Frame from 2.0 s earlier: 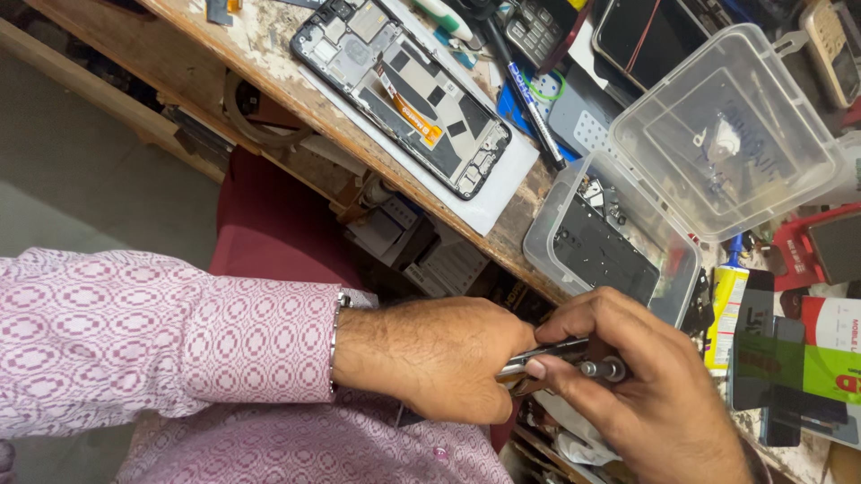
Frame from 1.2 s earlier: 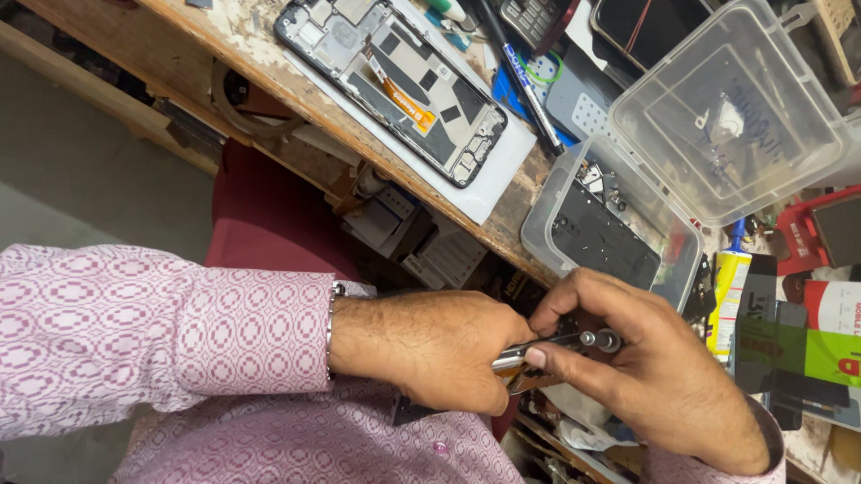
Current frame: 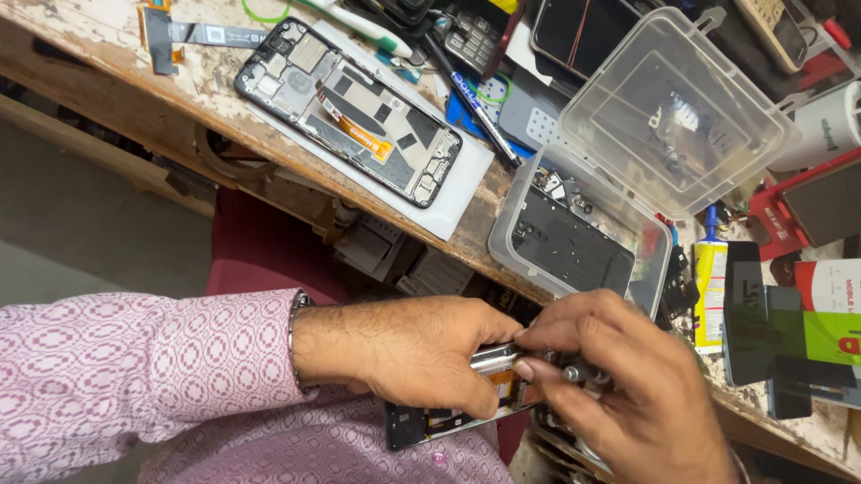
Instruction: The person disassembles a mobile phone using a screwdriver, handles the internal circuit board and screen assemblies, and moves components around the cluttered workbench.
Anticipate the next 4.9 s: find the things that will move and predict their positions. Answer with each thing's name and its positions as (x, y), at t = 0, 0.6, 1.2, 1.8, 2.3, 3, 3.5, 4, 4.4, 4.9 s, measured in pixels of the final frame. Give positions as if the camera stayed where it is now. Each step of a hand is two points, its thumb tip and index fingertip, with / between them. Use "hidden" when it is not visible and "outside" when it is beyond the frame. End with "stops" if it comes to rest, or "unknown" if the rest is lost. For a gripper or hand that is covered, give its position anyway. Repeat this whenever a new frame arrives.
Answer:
opened smartphone with exposed circuit board: (487, 379) (489, 375) (492, 373) (503, 369) (496, 371) (525, 363) (613, 279) (599, 266) (601, 261) (606, 276)
small metal screwdriver: (576, 372) (547, 391) (623, 367) (665, 355) (656, 361) (652, 396) (782, 358) (705, 302) (730, 286) (710, 305)
left hand: (489, 413)/(506, 391) (492, 407)/(502, 385) (488, 401)/(517, 375) (488, 397)/(523, 371) (489, 399)/(522, 370) (517, 392)/(546, 370) (593, 185)/(677, 231) (594, 203)/(661, 257) (590, 208)/(652, 246) (589, 222)/(655, 276)
right hand: (532, 378)/(532, 340) (530, 376)/(526, 344) (566, 343)/(564, 321) (607, 346)/(610, 335) (589, 349)/(590, 335) (606, 335)/(625, 335) (727, 290)/(753, 297) (645, 247)/(679, 232) (664, 231)/(694, 223) (651, 250)/(680, 240)

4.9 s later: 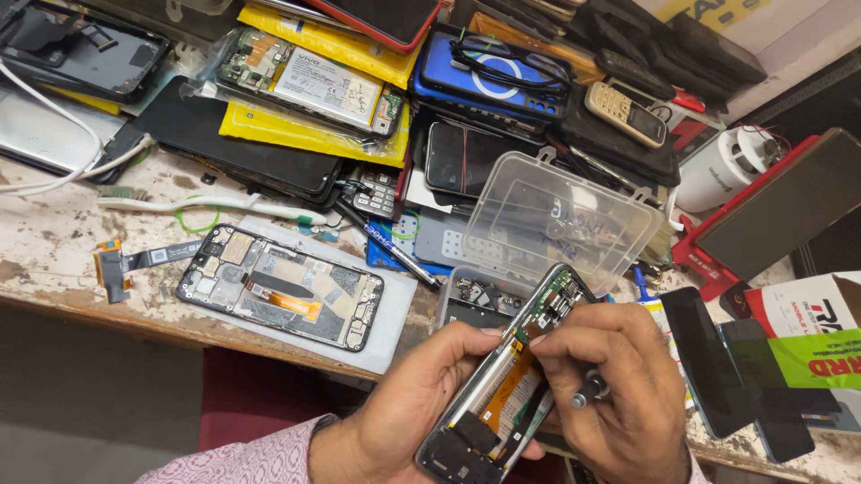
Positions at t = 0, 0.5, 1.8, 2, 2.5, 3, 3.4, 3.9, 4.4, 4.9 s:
opened smartphone with exposed circuit board: (509, 379) (501, 389) (493, 401) (493, 402) (496, 404) (486, 410) (487, 412) (487, 421) stops
small metal screwdriver: (589, 390) (584, 402) (561, 398) (567, 395) (563, 402) (577, 381) (578, 373) stops
left hand: (486, 330)/(553, 364) (483, 337)/(550, 368) (479, 344)/(532, 372) (482, 342)/(536, 379) (480, 319)/(551, 361) (474, 311)/(539, 396) (483, 311)/(560, 348) (473, 303)/(558, 385) (489, 314)/(540, 411) (486, 312)/(540, 409)
right hand: (536, 347)/(549, 339) (529, 358)/(544, 349) (514, 369)/(515, 352) (524, 372)/(516, 354) (520, 374)/(518, 357) (521, 387)/(511, 352) (523, 386)/(510, 352) (526, 386)/(510, 361) (517, 386)/(518, 358) (524, 391)/(511, 352)

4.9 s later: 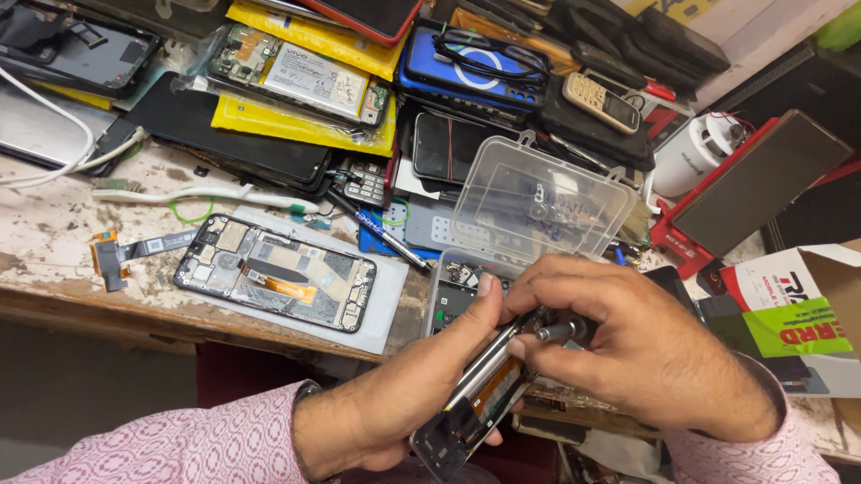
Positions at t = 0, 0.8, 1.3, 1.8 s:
opened smartphone with exposed circuit board: (484, 390) (532, 362) (524, 356) (521, 351)
small metal screwdriver: (565, 329) (665, 345) (639, 359) (631, 362)
left hand: (480, 283)/(534, 376) (540, 292)/(571, 352) (515, 345)/(533, 336) (511, 341)/(528, 331)
right hand: (519, 354)/(505, 319) (601, 339)/(602, 274) (586, 340)/(585, 313) (580, 341)/(591, 310)

